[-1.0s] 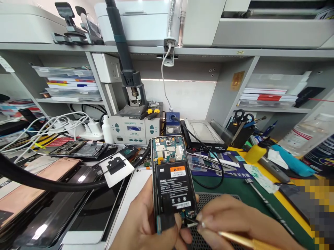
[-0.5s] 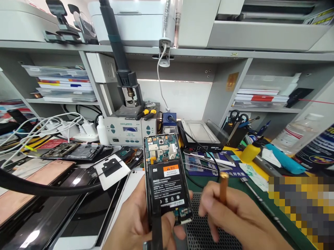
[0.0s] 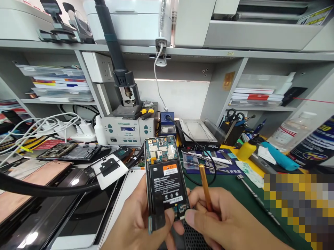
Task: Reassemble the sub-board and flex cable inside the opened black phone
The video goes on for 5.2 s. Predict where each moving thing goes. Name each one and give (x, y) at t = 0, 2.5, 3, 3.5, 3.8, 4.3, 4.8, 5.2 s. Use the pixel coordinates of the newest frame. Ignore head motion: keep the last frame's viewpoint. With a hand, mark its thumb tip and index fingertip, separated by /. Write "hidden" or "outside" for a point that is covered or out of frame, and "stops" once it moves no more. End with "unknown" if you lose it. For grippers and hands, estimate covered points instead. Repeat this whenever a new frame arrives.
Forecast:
opened black phone: (166, 181) hidden hidden (184, 224) stops
gold-handled pry knife: (206, 189) (217, 180) (218, 187) stops
precision screwdriver: (257, 196) (257, 196) (257, 196) (263, 200) (266, 177) (252, 162) (236, 168) (238, 163)
right hand: (181, 212)/(193, 220) (223, 187)/(226, 187) (236, 171)/(238, 172) (239, 189)/(241, 189) (247, 166)/(266, 175) (231, 151)/(240, 158) (218, 156)/(217, 152) (225, 152)/(225, 136)

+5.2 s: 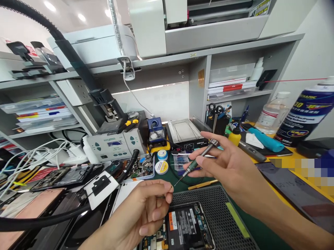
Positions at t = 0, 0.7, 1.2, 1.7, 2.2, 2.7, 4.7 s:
opened black phone: (176, 228) (176, 228) (176, 228) (186, 230) (190, 232) (190, 224) (193, 226)
precision screwdriver: hidden hidden hidden (179, 167) (185, 163) (185, 163) (190, 188)
left hand: (172, 186)/(169, 194) (174, 185)/(172, 199) (170, 184)/(175, 189) (177, 222)/(203, 213) (190, 225)/(200, 211) (194, 218)/(197, 213) (194, 220)/(195, 214)
right hand: (195, 151)/(199, 134) (195, 157)/(198, 134) (200, 155)/(201, 131) (207, 175)/(195, 148) (206, 177)/(191, 152) (207, 182)/(189, 158) (211, 210)/(190, 193)

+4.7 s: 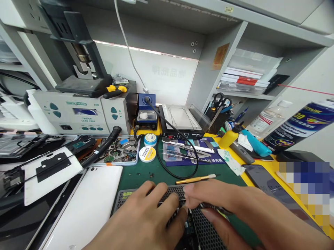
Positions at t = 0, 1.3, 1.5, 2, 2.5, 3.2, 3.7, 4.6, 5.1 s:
opened black phone: (176, 228) (177, 231) (177, 231) (176, 233) (176, 234) (176, 233) (175, 233) (177, 231) (174, 236)
precision screwdriver: (211, 207) (207, 191) (205, 191) (204, 189) (204, 195) (199, 198) (201, 198) (200, 197) (219, 170)
left hand: (182, 224)/(183, 215) (183, 227)/(184, 212) (181, 224)/(183, 212) (180, 230)/(183, 217) (182, 227)/(184, 214) (179, 236)/(185, 215) (179, 234)/(183, 214) (181, 234)/(184, 215) (171, 237)/(191, 206)
right hand: (207, 216)/(185, 194) (207, 195)/(194, 181) (203, 197)/(191, 178) (202, 196)/(189, 171) (204, 205)/(188, 180) (208, 207)/(183, 173) (211, 207)/(185, 168) (214, 211)/(184, 166) (213, 176)/(212, 135)

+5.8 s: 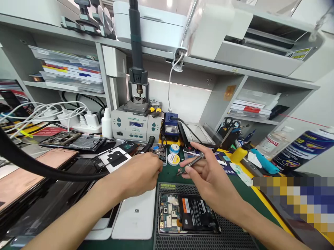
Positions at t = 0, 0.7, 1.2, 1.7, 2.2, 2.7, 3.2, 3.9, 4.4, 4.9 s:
opened black phone: (188, 214) (188, 214) (188, 214) (188, 214) (188, 214) (188, 214) (188, 214) (195, 212) (194, 215) (193, 215)
precision screwdriver: (190, 165) (186, 166) (199, 161) (216, 157) (219, 157) (219, 159) (219, 159) (236, 180) (229, 184) (228, 187)
left hand: (155, 171)/(157, 180) (160, 174)/(163, 181) (175, 179)/(175, 180) (185, 171)/(179, 179) (189, 167)/(188, 181) (188, 170)/(186, 186) (191, 171)/(191, 189) (183, 201)/(205, 204) (181, 205)/(201, 207) (182, 209)/(200, 208)
right hand: (189, 167)/(189, 145) (184, 169)/(184, 147) (197, 158)/(200, 140) (221, 150)/(222, 135) (224, 152)/(225, 136) (223, 153)/(223, 137) (221, 157)/(222, 136) (237, 190)/(228, 159) (230, 196)/(219, 164) (232, 198)/(219, 167)

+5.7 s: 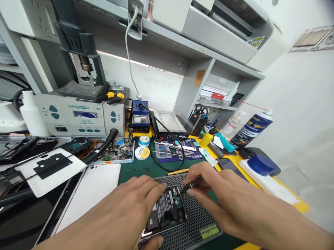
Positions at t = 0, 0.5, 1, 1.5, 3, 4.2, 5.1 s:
opened black phone: (159, 211) (157, 214) (157, 217) (157, 218) (160, 219) (160, 219) (159, 216)
precision screwdriver: (191, 185) (190, 185) (188, 189) (189, 188) (190, 187) (194, 187) (185, 157)
left hand: (149, 230)/(170, 190) (156, 236)/(168, 202) (157, 241)/(168, 206) (158, 240)/(167, 208) (159, 240)/(171, 201) (158, 240)/(166, 213) (155, 237)/(168, 193)
right hand: (197, 192)/(197, 189) (190, 188)/(188, 180) (188, 190)/(184, 176) (188, 189)/(183, 176) (191, 192)/(182, 176) (194, 192)/(184, 167) (188, 149)/(185, 145)

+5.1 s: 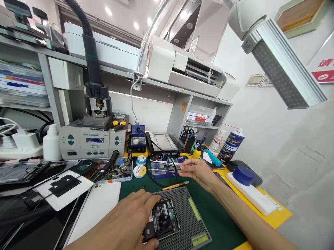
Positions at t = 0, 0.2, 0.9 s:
left hand: (152, 239)/(162, 203) (151, 237)/(163, 203) (156, 238)/(169, 197)
right hand: (179, 164)/(177, 161) (176, 172)/(173, 168) (182, 170)/(181, 166)

